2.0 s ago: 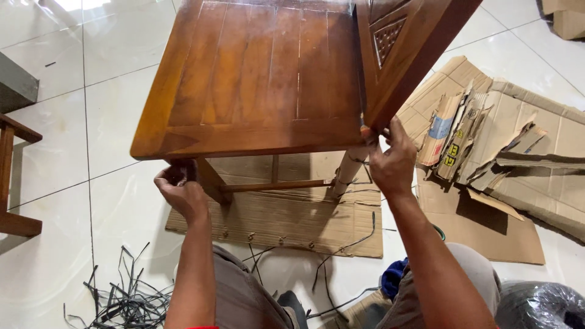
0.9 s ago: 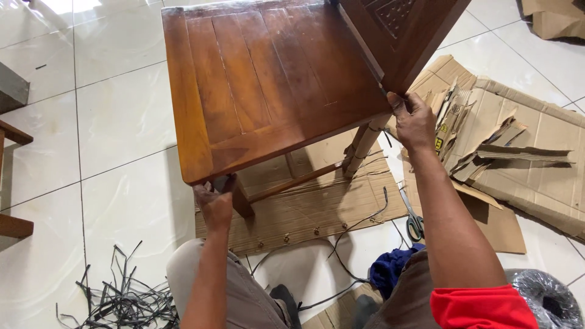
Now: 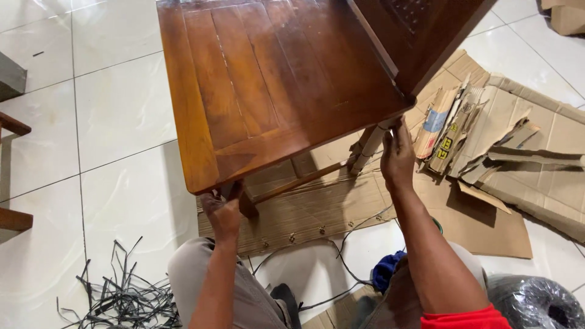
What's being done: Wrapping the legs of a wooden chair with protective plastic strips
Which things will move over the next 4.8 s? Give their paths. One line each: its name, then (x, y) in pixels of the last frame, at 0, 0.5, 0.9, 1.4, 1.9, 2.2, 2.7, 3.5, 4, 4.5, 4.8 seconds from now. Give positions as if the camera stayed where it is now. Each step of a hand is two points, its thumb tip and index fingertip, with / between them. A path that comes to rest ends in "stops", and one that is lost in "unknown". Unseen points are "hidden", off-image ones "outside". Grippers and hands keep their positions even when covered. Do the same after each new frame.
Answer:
short black plastic strip: (364, 221) (364, 221) (364, 221) (363, 218) (317, 249) (309, 260) (297, 249) (295, 256) (288, 243) (302, 256) (301, 256)
long black plastic strip: (306, 240) (306, 240) (306, 240) (306, 240) (306, 240) (306, 240) (306, 240) (279, 279) (256, 233) stops
left hand: (238, 192)/(230, 184) (245, 183)/(213, 171) (271, 206)/(254, 207) (301, 214)/(290, 208) (320, 230)/(320, 234) (316, 229)/(316, 227) (302, 216)/(302, 212) (304, 218)/(302, 222) (302, 219)/(302, 221) (309, 223)/(308, 217) (307, 222)/(307, 214)
right hand: (388, 135)/(400, 113) (386, 146)/(392, 120) (342, 229)/(343, 216) (339, 245)/(341, 231) (321, 239)/(317, 233) (315, 248)/(313, 242) (307, 267)/(308, 263) (275, 291)/(265, 285) (326, 237)/(324, 233) (309, 234)/(311, 232) (308, 233)/(307, 237)

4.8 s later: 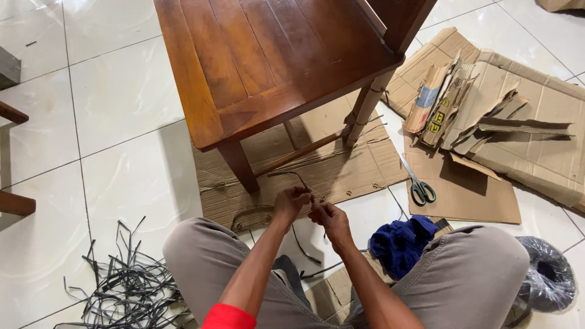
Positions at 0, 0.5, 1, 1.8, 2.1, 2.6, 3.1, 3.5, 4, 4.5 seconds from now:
short black plastic strip: (312, 196) (312, 199) (310, 197) (310, 199) (316, 200) (311, 199) (321, 207) (312, 214) (314, 208) (324, 199)
left hand: (312, 196)/(311, 190) (311, 198)/(310, 189) (309, 194)/(308, 188) (309, 192)/(307, 192) (312, 189)/(311, 189) (314, 192)/(310, 189) (323, 197)/(323, 195) (310, 188)/(307, 182) (315, 188)/(314, 187) (327, 190)/(323, 190)
right hand: (313, 206)/(312, 210) (313, 208)/(312, 205) (312, 209)/(311, 208) (312, 214)/(314, 212) (324, 206)/(317, 212) (312, 218)/(314, 215) (320, 214)/(319, 210) (315, 239)/(319, 240) (318, 224)/(320, 220) (325, 213)/(323, 210)

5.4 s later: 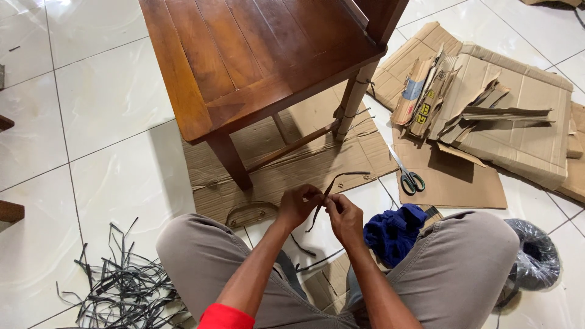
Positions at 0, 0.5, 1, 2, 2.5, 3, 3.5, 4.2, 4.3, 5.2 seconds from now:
short black plastic strip: (327, 191) (328, 190) (327, 184) (375, 177) (387, 191) (388, 175) (387, 162) (375, 169) (365, 179) (351, 200)
folded brown cardboard strip: (506, 114) (506, 114) (506, 114) (506, 114) (506, 114) (506, 114) (506, 114) (506, 114) (506, 114) (505, 102)
left hand: (321, 197)/(321, 194) (323, 198)/(322, 197) (290, 176)/(294, 174) (354, 169)/(354, 166) (400, 183)/(398, 183) (397, 171)/(394, 169) (397, 159)/(396, 156) (391, 157)/(388, 162) (382, 170)/(379, 174) (334, 156)/(335, 151)
right hand: (329, 201)/(325, 200) (328, 202)/(325, 201) (362, 197)/(357, 197) (424, 184)/(416, 187) (396, 194)/(389, 197) (407, 167)/(406, 172) (399, 148)/(399, 149) (392, 145)/(391, 152) (386, 146)/(387, 152) (453, 135)/(455, 128)

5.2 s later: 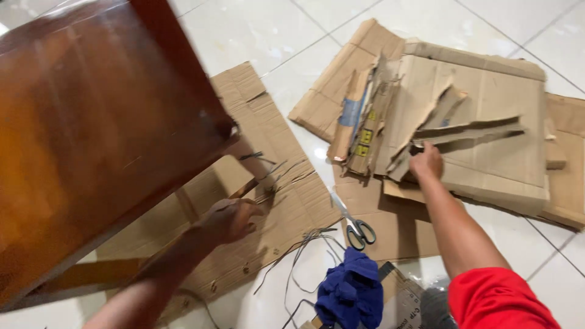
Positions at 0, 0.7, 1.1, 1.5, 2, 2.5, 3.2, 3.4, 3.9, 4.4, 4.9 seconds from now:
short black plastic strip: (306, 239) (306, 239) (306, 239) (306, 239) (306, 239) (306, 239) (306, 239) (306, 239) (315, 234) (293, 227) (289, 224)
folded brown cardboard strip: (466, 131) (155, 285) (149, 281) (166, 262) (162, 249) (188, 231) (193, 226) (193, 223) (197, 218) stops
left hand: (255, 228)/(259, 216) (222, 254)/(219, 255) (172, 274)/(168, 279) (168, 272)/(171, 268) (196, 258)/(192, 241) (205, 239)/(196, 229) (247, 203)/(240, 178) (250, 205)/(241, 173) (279, 224)/(283, 211) (286, 224)/(289, 219) (277, 219)/(277, 213)
right hand: (420, 155)/(422, 144) (210, 254)/(207, 242) (239, 240)/(222, 221) (228, 229)/(210, 215) (223, 217)/(209, 205) (236, 200)/(234, 204) (272, 206)/(269, 203) (321, 218)/(321, 217) (322, 221)/(325, 220) (289, 213)/(293, 204) (287, 239)/(289, 239)

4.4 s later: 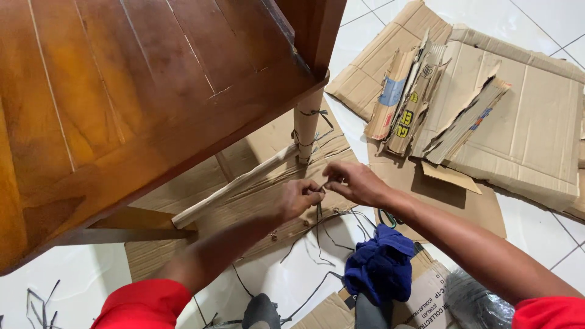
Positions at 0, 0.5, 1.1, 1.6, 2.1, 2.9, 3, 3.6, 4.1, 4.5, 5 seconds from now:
short black plastic strip: (319, 206) (315, 202) (328, 199) (308, 187) (300, 180) (288, 177) (289, 176) (293, 174) (286, 168) (284, 169) (284, 164)
left hand: (319, 198)/(321, 195) (314, 192)/(312, 188) (303, 218)/(305, 213) (284, 186)/(285, 163) (282, 180)/(272, 164) (282, 183)/(275, 173) (284, 181)/(279, 170) (288, 182)/(290, 166) (283, 163)/(271, 177) (279, 167)/(280, 164) (276, 173)/(278, 174)
right hand: (327, 187)/(329, 178) (321, 212)/(322, 213) (354, 193)/(355, 193) (349, 185)/(354, 187) (305, 184)/(309, 186) (283, 164)/(291, 183) (284, 165)/(291, 180) (285, 163)/(293, 174) (282, 168)/(291, 184) (282, 173)/(282, 178) (278, 154)/(276, 161)

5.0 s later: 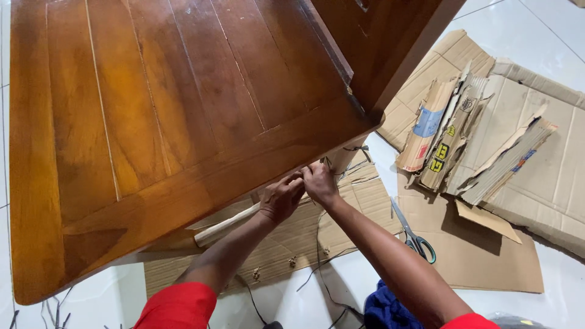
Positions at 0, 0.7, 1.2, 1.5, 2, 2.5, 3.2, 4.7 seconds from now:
short black plastic strip: (303, 175) (308, 185) (307, 188) (308, 188) (314, 188) (312, 181) (315, 180) (310, 186)
left hand: (300, 188)/(302, 189) (303, 185)/(301, 188) (305, 186)/(302, 184) (305, 184)/(303, 181) (311, 183)/(309, 182) (311, 179)/(307, 181) (310, 182)/(311, 180) (300, 179)/(301, 179)
right hand: (303, 169)/(300, 175) (318, 187)/(320, 193) (309, 203)/(307, 191) (308, 199)/(307, 195) (321, 198)/(323, 196) (313, 189)/(311, 190) (318, 185)/(317, 182) (321, 196)/(317, 193)

